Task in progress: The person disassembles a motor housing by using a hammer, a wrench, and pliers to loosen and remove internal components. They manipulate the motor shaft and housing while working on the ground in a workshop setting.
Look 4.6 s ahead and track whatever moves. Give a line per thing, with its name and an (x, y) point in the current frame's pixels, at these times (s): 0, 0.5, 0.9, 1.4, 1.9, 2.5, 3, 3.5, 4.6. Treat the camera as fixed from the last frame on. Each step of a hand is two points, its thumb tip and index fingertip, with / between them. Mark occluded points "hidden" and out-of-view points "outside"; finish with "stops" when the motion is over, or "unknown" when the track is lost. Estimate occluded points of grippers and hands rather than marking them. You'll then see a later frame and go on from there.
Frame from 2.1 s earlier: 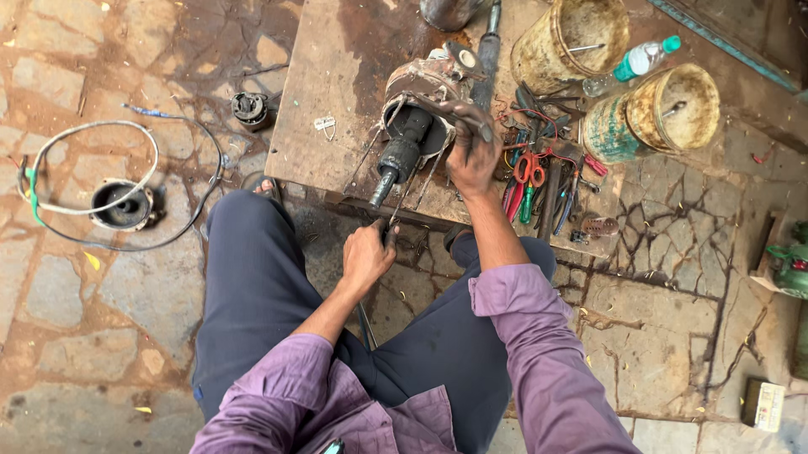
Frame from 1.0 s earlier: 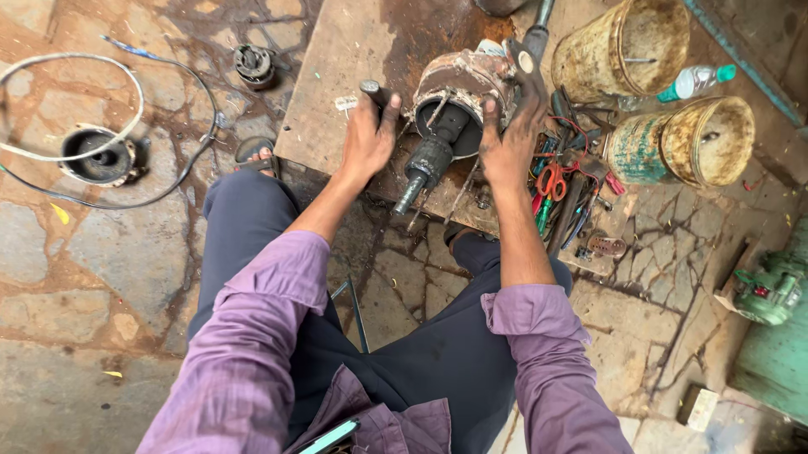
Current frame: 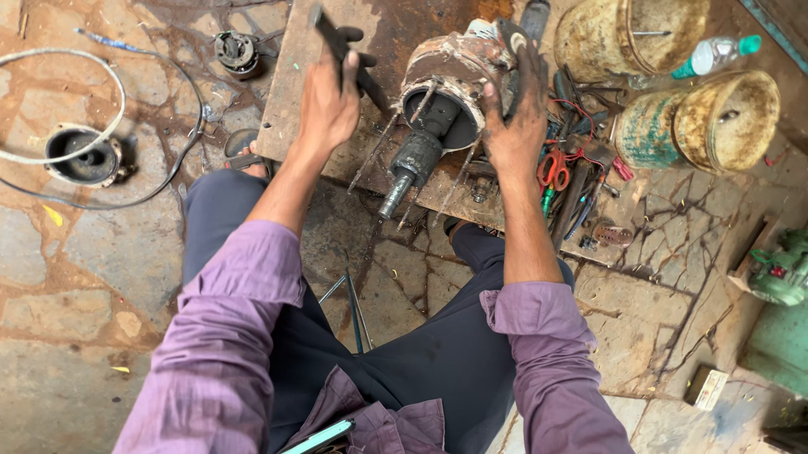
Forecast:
flat steel chisel: (350, 59) (371, 45) (368, 36) (368, 46) (385, 48) (382, 53) (370, 55) (376, 57) (357, 105)
left hand: (349, 54)/(358, 44) (353, 9)/(362, 10) (365, 25)/(358, 14) (362, 23)/(363, 23) (391, 59)/(387, 44) (389, 72)/(374, 38) (376, 70)/(369, 47) (385, 71)/(377, 45) (366, 101)/(368, 94)

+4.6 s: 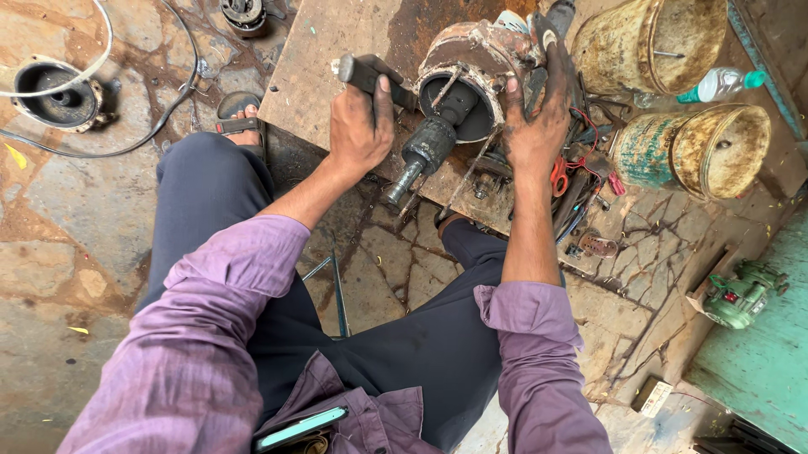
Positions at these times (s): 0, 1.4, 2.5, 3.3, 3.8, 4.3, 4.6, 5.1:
flat steel chisel: (374, 82) (375, 72) (382, 73) (374, 65) (374, 65) (382, 65) (382, 48) (405, 88)
left hand: (384, 79)/(386, 71) (378, 66)/(385, 68) (391, 77)/(388, 65) (377, 56)/(382, 57) (375, 51)/(379, 62) (388, 56)/(387, 61) (394, 41)/(395, 41) (425, 80)/(418, 73)

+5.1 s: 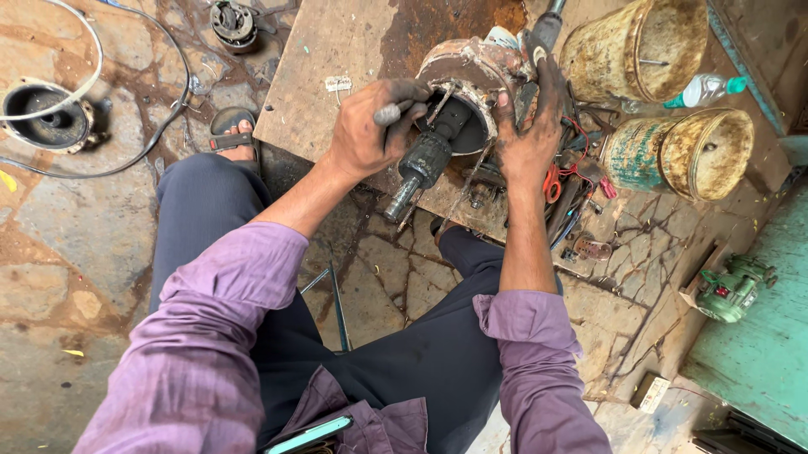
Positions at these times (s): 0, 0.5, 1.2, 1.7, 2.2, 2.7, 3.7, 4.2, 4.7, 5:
flat steel chisel: (401, 111) (408, 115) (399, 119) (413, 126) (415, 121) (410, 118) (411, 123) (410, 123) (407, 120) (408, 114)
left hand: (421, 102)/(414, 96) (410, 106)/(417, 97) (428, 118)/(410, 114) (438, 129)/(425, 120) (438, 124)/(427, 117) (438, 113)/(425, 111) (441, 118)/(427, 118) (444, 120)/(434, 114) (442, 106)/(429, 109) (440, 112)/(430, 107)
right hand: (499, 95)/(546, 63) (500, 96)/(544, 63) (495, 95)/(540, 65) (493, 97)/(539, 67) (492, 102)/(536, 69) (489, 101)/(537, 70) (484, 105)/(537, 73) (481, 106)/(532, 75) stops

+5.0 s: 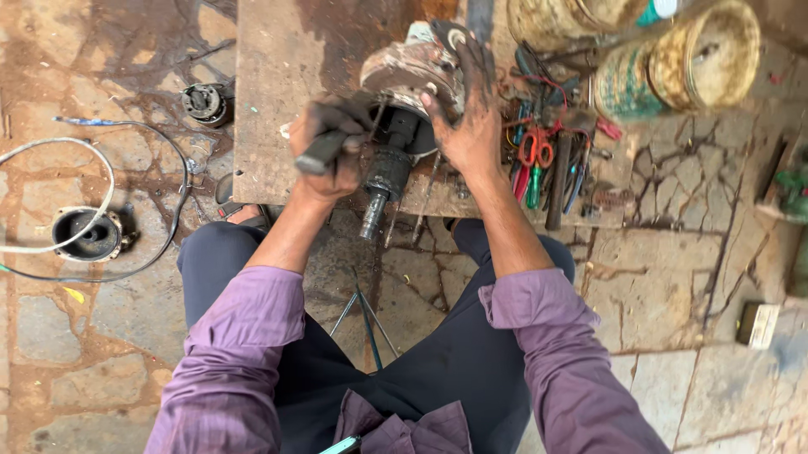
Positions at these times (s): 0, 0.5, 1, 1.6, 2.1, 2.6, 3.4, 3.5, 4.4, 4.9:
flat steel chisel: (331, 144) (346, 131) (337, 137) (336, 129) (332, 128) (308, 113) (319, 114) (303, 113) (360, 119) (360, 117)
left hand: (358, 131)/(352, 127) (366, 116)/(360, 120) (356, 116)/(351, 121) (364, 116)/(353, 125) (358, 116)/(349, 124) (323, 113)/(324, 104) (323, 107)/(339, 104) (311, 107)/(333, 100) (369, 116)/(374, 112) (368, 116)/(376, 116)
right hand: (423, 95)/(464, 45) (423, 95)/(464, 44) (419, 96)/(466, 43) (421, 98)/(464, 46) (421, 100)/(466, 47) (438, 90)/(464, 44) (443, 88)/(469, 46) (446, 90)/(471, 46) (456, 85)/(467, 50) (460, 81)/(470, 51)

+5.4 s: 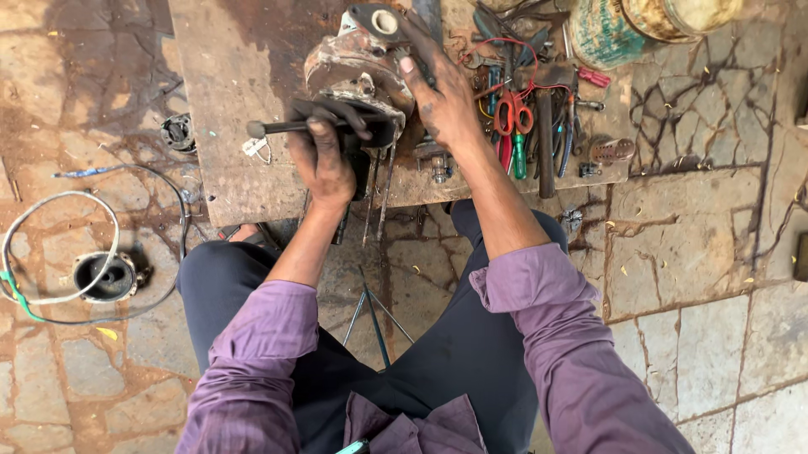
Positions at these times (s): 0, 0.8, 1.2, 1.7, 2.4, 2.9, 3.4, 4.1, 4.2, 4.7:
rusty motor housing with shaft and long bolts: (360, 91) (360, 93) (359, 91) (356, 91) (357, 86) (353, 76) (338, 84) (338, 84) (338, 84) (335, 90)
flat steel chisel: (309, 125) (303, 118) (276, 121) (328, 132) (316, 122) (332, 118) (363, 100) (438, 120) (443, 130) (459, 166)
left hand: (312, 119)/(326, 116) (312, 113)/(325, 111) (278, 110)/(302, 102) (334, 116)/(355, 115) (316, 109)/(338, 105) (362, 115)/(365, 122) (385, 122)/(382, 100) (340, 255)/(329, 252) (331, 230)/(324, 226) (329, 213)/(300, 192)
right hand: (403, 65)/(405, 23) (402, 67)/(409, 22) (402, 71)/(406, 22) (396, 68)/(404, 22) (398, 71)/(406, 22) (397, 63)/(400, 19) (430, 109)/(414, 65) (460, 112)/(452, 96) (467, 118)/(457, 106) (449, 123)/(452, 140)

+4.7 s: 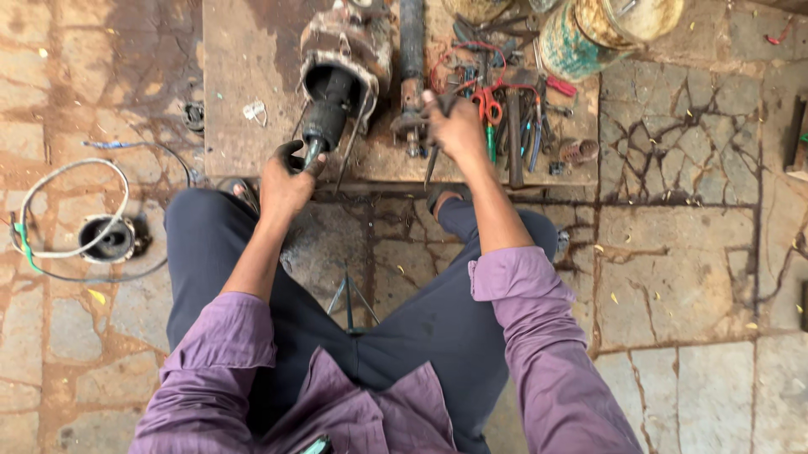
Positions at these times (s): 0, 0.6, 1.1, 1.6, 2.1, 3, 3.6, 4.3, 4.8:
rusty motor housing with shaft and long bolts: (341, 76) (341, 84) (321, 108) (312, 118) (331, 88) (341, 90) (345, 99) stops
flat steel chisel: (438, 136) (391, 46) (374, 57) (371, 81) (440, 87) (381, 147) (378, 145) (379, 149) (381, 140)
left hand: (322, 156)/(301, 145) (336, 122)/(326, 145) (311, 157)/(290, 179) (296, 113)/(287, 115) (331, 9)/(318, 38) (349, 178)/(321, 164) stops
right hand: (429, 94)/(433, 117) (351, 23)/(379, 8) (331, 40)/(363, 67) (345, 47)/(361, 70) (445, 36)/(445, 70) (395, 140)/(398, 124) (384, 147)/(381, 130) (388, 151)/(385, 135) (388, 136)/(387, 121)

